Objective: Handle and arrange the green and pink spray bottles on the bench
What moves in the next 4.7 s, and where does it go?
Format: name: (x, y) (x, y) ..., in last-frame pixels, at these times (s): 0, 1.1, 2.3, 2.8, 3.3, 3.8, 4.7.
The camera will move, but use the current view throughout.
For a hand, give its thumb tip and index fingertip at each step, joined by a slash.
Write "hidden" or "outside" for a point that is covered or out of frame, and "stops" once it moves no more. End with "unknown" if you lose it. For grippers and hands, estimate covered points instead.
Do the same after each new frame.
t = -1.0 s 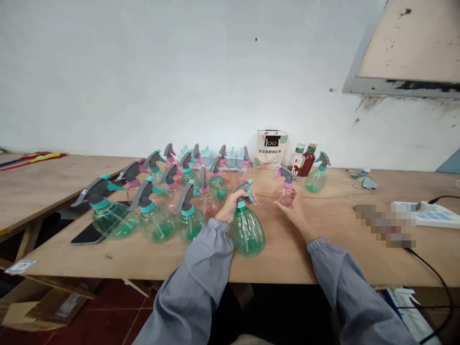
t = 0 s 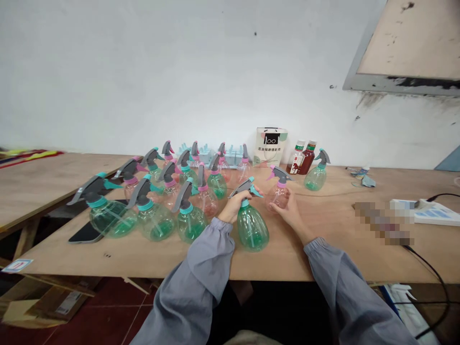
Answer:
green spray bottle: (252, 221) (246, 189) (246, 177) stops
pink spray bottle: (280, 194) (279, 194) (264, 203) (248, 217) (245, 220) (250, 223) (250, 224)
green spray bottle: (316, 173) (316, 173) (316, 173) (316, 173) (315, 174) (284, 195) (278, 198)
left hand: (252, 196)/(256, 195) (258, 188)/(241, 177) (283, 194)/(256, 172) (257, 193)/(259, 188) (257, 197)/(260, 195) (247, 199)/(249, 196) (250, 198)/(252, 197)
right hand: (269, 203)/(283, 187) (269, 203)/(283, 187) (254, 219)/(267, 196) (294, 186)/(305, 178) (309, 178)/(325, 175) (282, 202)/(292, 191) (276, 207)/(284, 193)

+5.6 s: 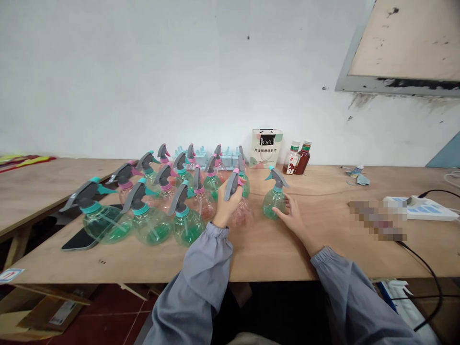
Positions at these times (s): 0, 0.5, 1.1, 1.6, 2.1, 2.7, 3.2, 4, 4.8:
pink spray bottle: (239, 208) (242, 196) (243, 194) (242, 196) stops
green spray bottle: (275, 198) (274, 200) (276, 201) (274, 199) (278, 210) (271, 213) (273, 212) (285, 204) (307, 199)
left hand: (241, 187)/(245, 184) (253, 179)/(245, 174) (254, 187)/(240, 177) (250, 206)/(238, 194) stops
right hand: (273, 207)/(281, 194) (273, 208)/(282, 195) (273, 193)/(285, 176) (274, 182)/(273, 170) (284, 183)/(282, 177) (276, 188)/(272, 182) (279, 185)/(277, 181) (286, 184)/(281, 179) (298, 203)/(316, 196)

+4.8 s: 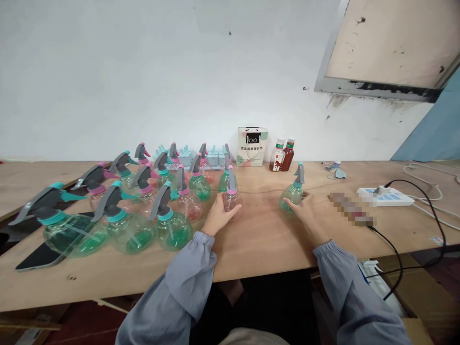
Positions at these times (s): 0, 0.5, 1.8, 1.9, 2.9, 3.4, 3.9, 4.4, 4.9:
green spray bottle: (225, 179) (225, 179) (228, 176) (228, 177) (230, 190) stops
pink spray bottle: (231, 196) (231, 197) (253, 207) (252, 208) (249, 211) (250, 210) (251, 209) (306, 194) (310, 191)
green spray bottle: (293, 194) (292, 175) (292, 171) stops
left hand: (239, 205)/(228, 193) (240, 206)/(229, 194) (237, 182)/(220, 171) (238, 183)/(221, 171) (236, 200)/(224, 185) stops
right hand: (284, 198)/(300, 190) (289, 180)/(298, 177) (250, 184)/(247, 180) (250, 185)/(245, 181) (255, 188)/(255, 187) (257, 188)/(258, 186) (260, 188)/(261, 187) (309, 169)/(315, 169) (301, 190)/(319, 187)

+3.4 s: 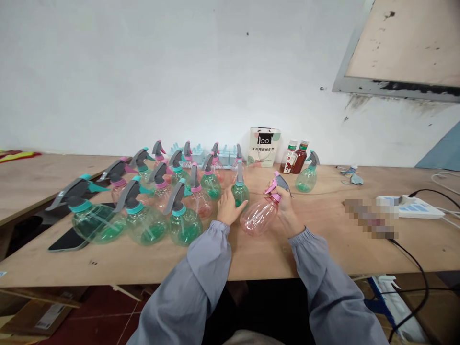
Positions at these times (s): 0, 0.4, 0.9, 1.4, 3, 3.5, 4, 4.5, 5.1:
green spray bottle: (240, 191) (239, 191) (240, 191) (241, 191) (241, 192) (241, 192) (248, 196) (265, 209) (261, 218)
pink spray bottle: (261, 212) (262, 211) (319, 199) (323, 197) (317, 184) stops
left hand: (246, 201)/(234, 185) (245, 201)/(233, 185) (246, 201)/(234, 185) (246, 201)/(234, 185) (246, 201)/(234, 185) (246, 201)/(234, 185) (253, 207)/(242, 188) (264, 212)/(254, 198) (245, 167)/(237, 159)
right hand: (268, 190)/(268, 188) (271, 190)/(272, 189) (323, 173)/(329, 174) (313, 195)/(332, 193) unknown

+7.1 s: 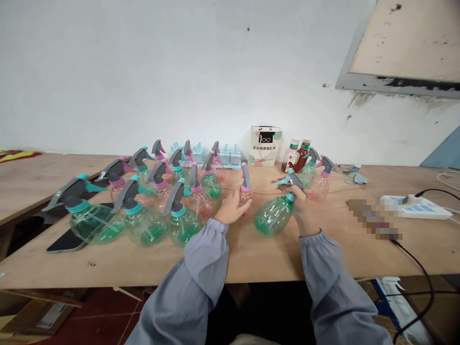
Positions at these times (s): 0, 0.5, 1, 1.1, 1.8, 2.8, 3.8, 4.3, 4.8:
green spray bottle: (277, 211) (338, 203) stops
pink spray bottle: (245, 196) (245, 193) (245, 192) (245, 192) (259, 202) (266, 214) (257, 219) (256, 214) (260, 214)
green spray bottle: (185, 221) (185, 221) (185, 221) (185, 221) (185, 221) (223, 213) (234, 194) stops
left hand: (250, 200)/(245, 185) (250, 200)/(245, 185) (250, 200)/(246, 186) (250, 200)/(245, 185) (267, 213)/(257, 194) (231, 218)/(216, 203) (242, 197)/(231, 182) stops
right hand: (284, 187)/(281, 182) (341, 178)/(343, 178) (340, 177)/(344, 177) (339, 177)/(344, 176) (251, 191)/(254, 176) (270, 189)/(262, 180) (259, 196)/(253, 193) (263, 190)/(258, 184) (265, 188)/(262, 186)

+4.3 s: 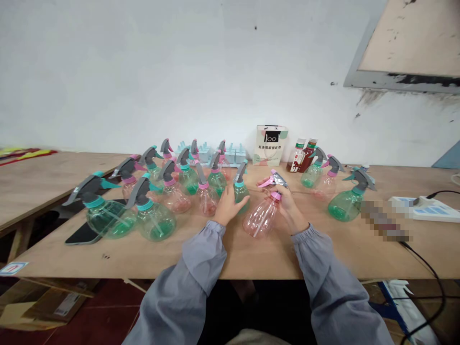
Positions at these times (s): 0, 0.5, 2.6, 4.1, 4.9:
pink spray bottle: (262, 213) (267, 213) (296, 178) (296, 170) (296, 170)
green spray bottle: (241, 194) (241, 194) (242, 194) (262, 212) (264, 213)
pink spray bottle: (206, 196) (206, 196) (206, 196) (228, 201) (228, 200)
left hand: (248, 196)/(238, 181) (248, 197)/(238, 181) (250, 198)/(239, 184) (234, 192)/(229, 194) (233, 193)/(228, 195)
right hand: (269, 190)/(265, 183) (272, 187)/(268, 185) (284, 185)/(304, 180) (269, 190)/(265, 188) (273, 192)/(271, 187)

